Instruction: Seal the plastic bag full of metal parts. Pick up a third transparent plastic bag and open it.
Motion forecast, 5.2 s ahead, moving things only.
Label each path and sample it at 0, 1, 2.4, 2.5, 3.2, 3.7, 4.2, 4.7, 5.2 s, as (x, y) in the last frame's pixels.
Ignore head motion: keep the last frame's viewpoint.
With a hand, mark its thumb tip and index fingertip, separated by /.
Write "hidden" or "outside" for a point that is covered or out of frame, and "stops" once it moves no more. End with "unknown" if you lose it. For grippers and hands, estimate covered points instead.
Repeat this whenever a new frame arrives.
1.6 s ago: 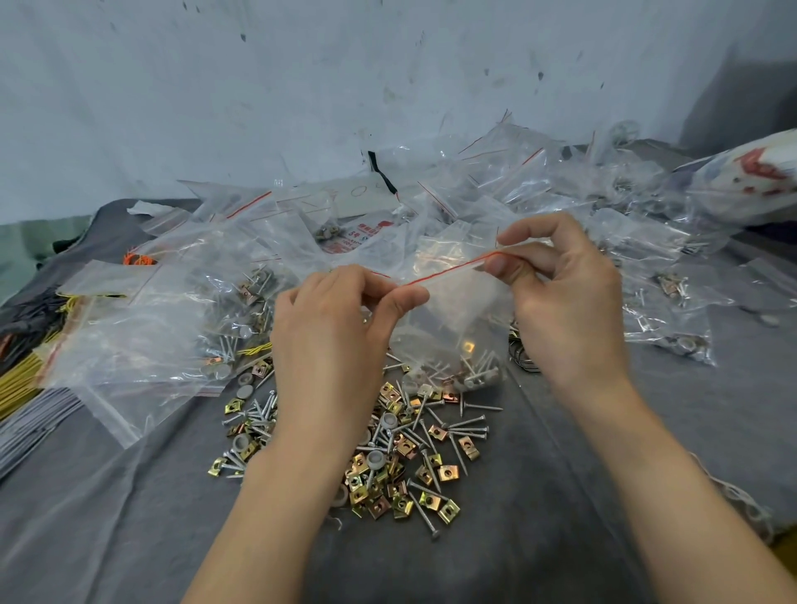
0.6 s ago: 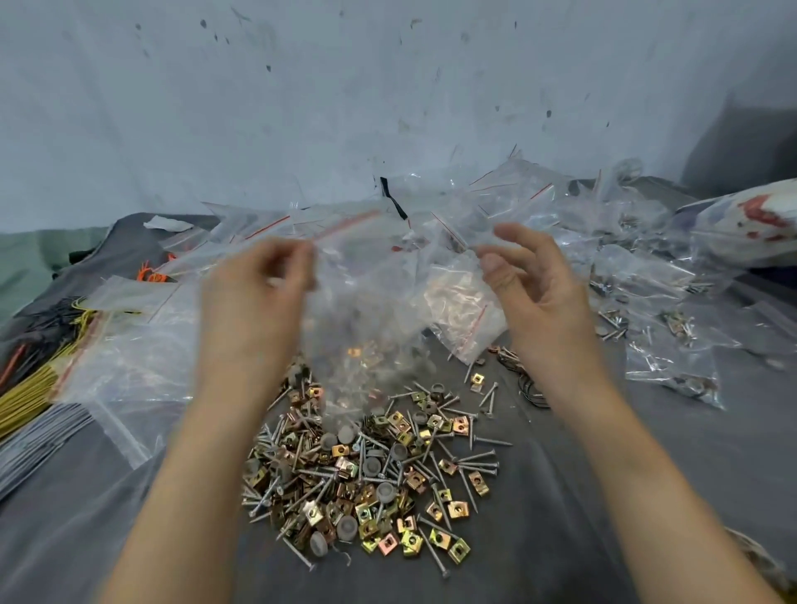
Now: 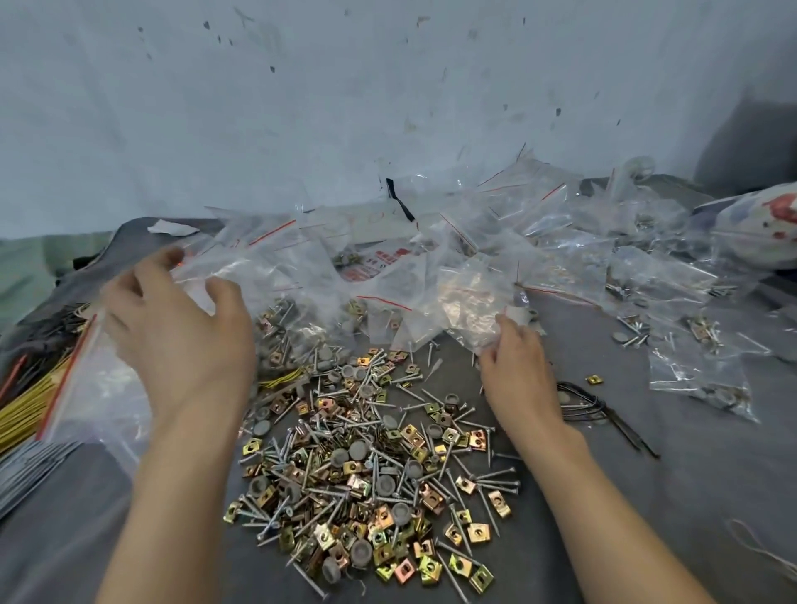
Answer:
clear zip bag with red strip: (481, 309) (523, 349) (453, 353) (456, 356) (461, 353) (476, 357) (475, 351) (456, 350) (486, 362)
left hand: (207, 282)/(176, 257) (528, 357)/(504, 315) (449, 339)/(461, 356) (450, 336)/(461, 358) (462, 343)/(469, 362) (453, 350)/(447, 365) (424, 357)/(445, 347) (440, 371)/(453, 351) (508, 404)/(464, 325)
right hand: (487, 345)/(495, 314) (530, 284)/(521, 266) (462, 353)/(454, 338) (450, 367)/(441, 345) (471, 364)/(457, 395) (503, 342)/(485, 352) (517, 334)/(511, 344) (441, 383)/(449, 362) (543, 317)/(520, 328)

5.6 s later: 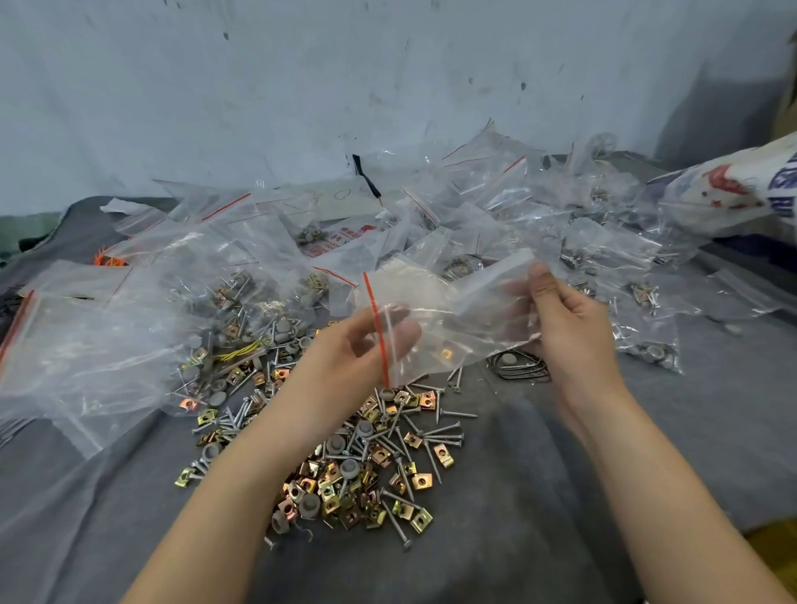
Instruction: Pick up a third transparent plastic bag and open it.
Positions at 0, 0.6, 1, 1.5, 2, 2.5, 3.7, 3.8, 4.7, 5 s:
clear zip bag with red strip: (455, 320) (450, 306) (449, 348) (451, 351) (438, 350) (442, 360) (476, 336) (473, 336) (459, 340) (450, 346)
silver screw: hidden hidden hidden hidden hidden hidden hidden (411, 395) (388, 325) (423, 349)
left hand: (418, 321)/(426, 311) (394, 295)/(398, 314) (426, 333)/(452, 323) (411, 315)/(444, 341) (439, 374)/(443, 379) (444, 370)/(456, 391) (406, 383)/(408, 374) (424, 405)/(423, 395) (377, 332)/(378, 333) (415, 340)/(421, 339)
right hand: (533, 261)/(499, 282) (533, 296)/(504, 317) (412, 392)/(437, 265) (417, 391)/(429, 313) (409, 397)/(406, 304) (406, 420)/(395, 338) (437, 366)/(460, 306) (433, 365)/(455, 306) (419, 369)/(443, 293) (405, 380)/(425, 295)

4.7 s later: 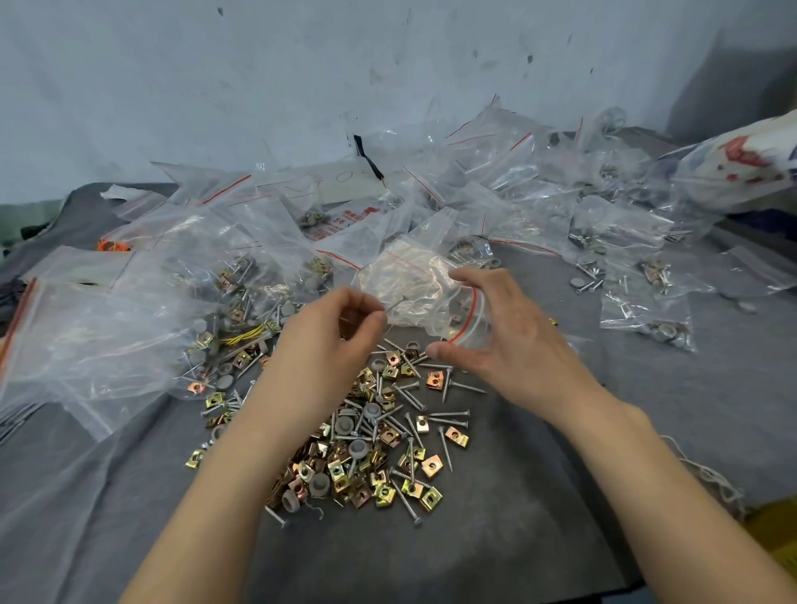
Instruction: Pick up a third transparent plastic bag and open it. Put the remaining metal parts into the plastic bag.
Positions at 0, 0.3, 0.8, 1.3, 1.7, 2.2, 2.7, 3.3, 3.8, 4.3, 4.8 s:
silver screw: (395, 305) (431, 329) hidden hidden hidden hidden hidden hidden hidden hidden hidden
silver screw: hidden hidden hidden hidden (421, 407) (403, 325) (423, 300) hidden hidden hidden hidden
silver screw: hidden hidden hidden hidden hidden hidden hidden hidden (441, 390) (403, 355) (419, 327)
left hand: (384, 312)/(385, 313) (423, 320)/(429, 319) (402, 306)/(417, 301) (450, 406)/(453, 396) (425, 385)/(428, 382) (400, 320)/(401, 323) (407, 294)/(423, 282) (447, 417)/(451, 401) (433, 391)/(436, 389) (385, 352)/(402, 337) (401, 320)/(416, 312)
right hand: (427, 349)/(450, 273) (413, 361)/(432, 274) (422, 345)/(446, 264) (426, 341)/(448, 263) (429, 342)/(453, 263) (423, 351)/(446, 266) (423, 352)/(443, 268) (429, 349)/(450, 265) stops

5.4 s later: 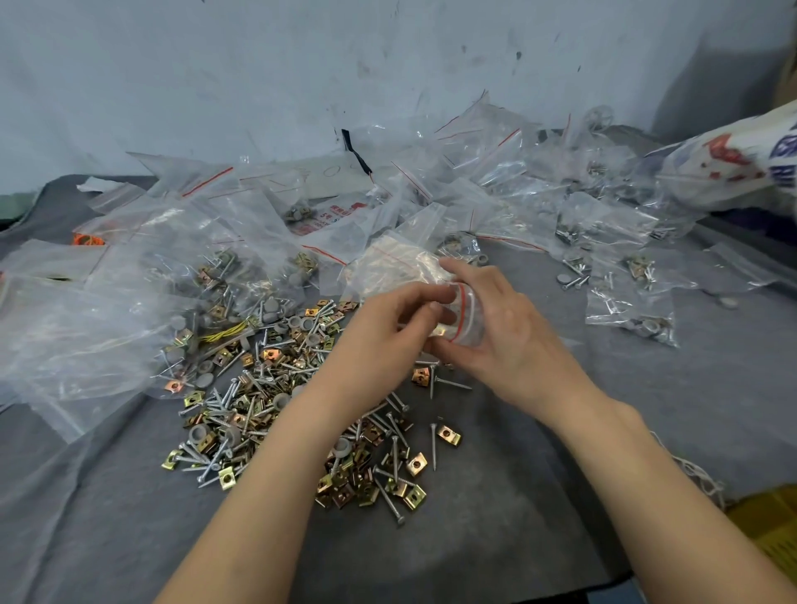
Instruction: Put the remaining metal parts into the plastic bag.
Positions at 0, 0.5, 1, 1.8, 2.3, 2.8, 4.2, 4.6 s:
left hand: (433, 307)/(454, 295) (461, 345)/(466, 343) (454, 335)/(457, 344) (393, 356)/(412, 355) (387, 396)/(413, 386) (393, 365)/(401, 359) (435, 317)/(464, 309) (402, 312)/(418, 312)
right hand: (426, 343)/(440, 262) (429, 350)/(437, 272) (423, 364)/(429, 286) (416, 357)/(435, 292) (419, 350)/(435, 290) (419, 350)/(435, 288) (421, 354)/(433, 279) (419, 350)/(434, 275)

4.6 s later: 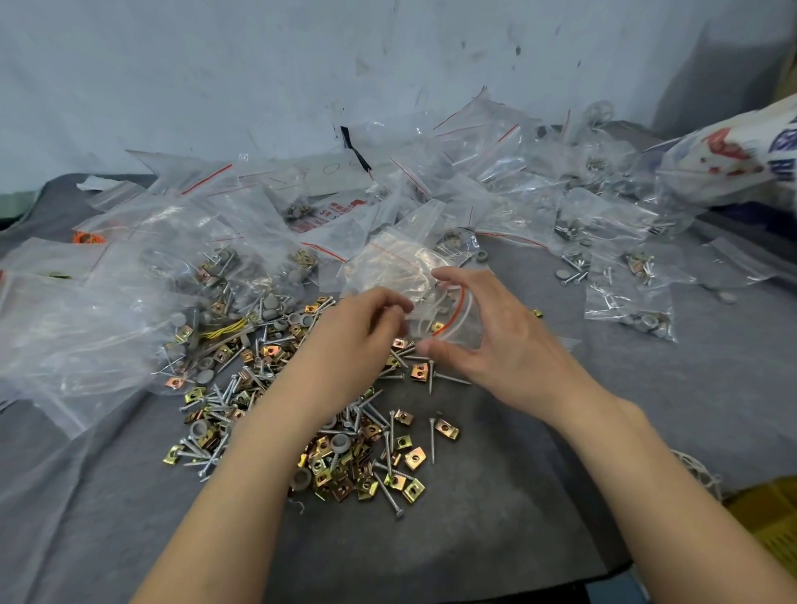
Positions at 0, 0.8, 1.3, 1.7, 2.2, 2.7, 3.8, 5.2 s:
clear zip bag with red strip: (457, 316) (463, 310) (473, 304) (465, 305) (459, 308) (461, 317) (464, 307) (460, 308)
small brass clip nut: hidden hidden hidden (362, 318) (364, 297) hidden hidden hidden
left hand: (400, 307)/(417, 308) (452, 372)/(441, 355) (384, 346)/(404, 334) (353, 324)/(365, 306) (353, 306)/(369, 288) (439, 316)/(466, 310) (422, 369)/(436, 337) (384, 290)/(401, 285)
right hand: (417, 345)/(432, 271) (425, 337)/(439, 266) (435, 320)/(454, 252) (428, 324)/(450, 256) (423, 331)/(441, 259) (421, 342)/(433, 271) (429, 330)/(443, 263) (427, 331)/(440, 264)

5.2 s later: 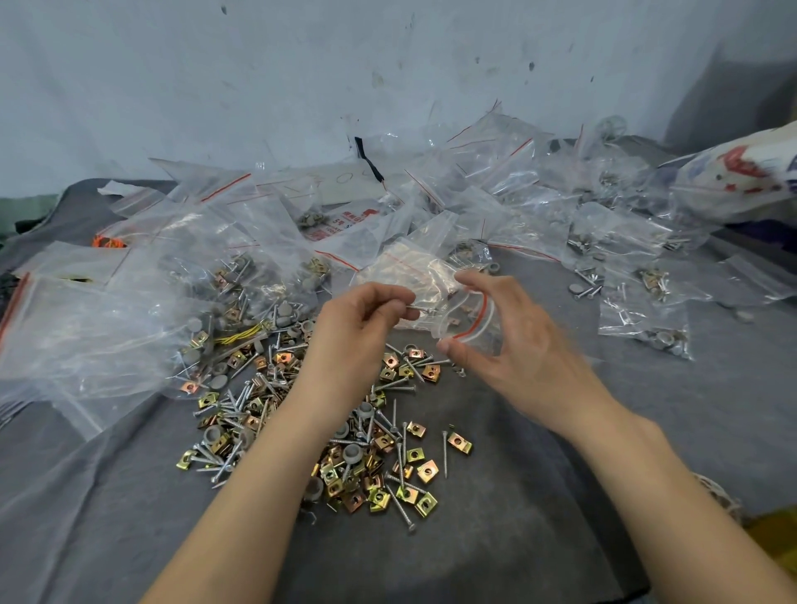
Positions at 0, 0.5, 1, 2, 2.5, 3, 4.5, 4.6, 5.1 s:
clear zip bag with red strip: (476, 321) (481, 321) (482, 323) (500, 313) (457, 316) (450, 317) (426, 331) (429, 329) (437, 332)
left hand: (399, 301)/(417, 296) (439, 297)/(459, 291) (413, 353)/(419, 344) (405, 366)/(404, 342) (368, 353)/(376, 342) (364, 360)/(368, 341) (348, 286)/(355, 283) (364, 286)/(369, 282) (399, 306)/(423, 298)
right hand: (442, 343)/(456, 276) (447, 344)/(459, 278) (445, 344)/(460, 277) (454, 296)/(478, 238) (416, 333)/(435, 265) (412, 338)/(431, 269) (389, 357)/(403, 284) (391, 353)/(406, 280) (396, 359)/(413, 284)

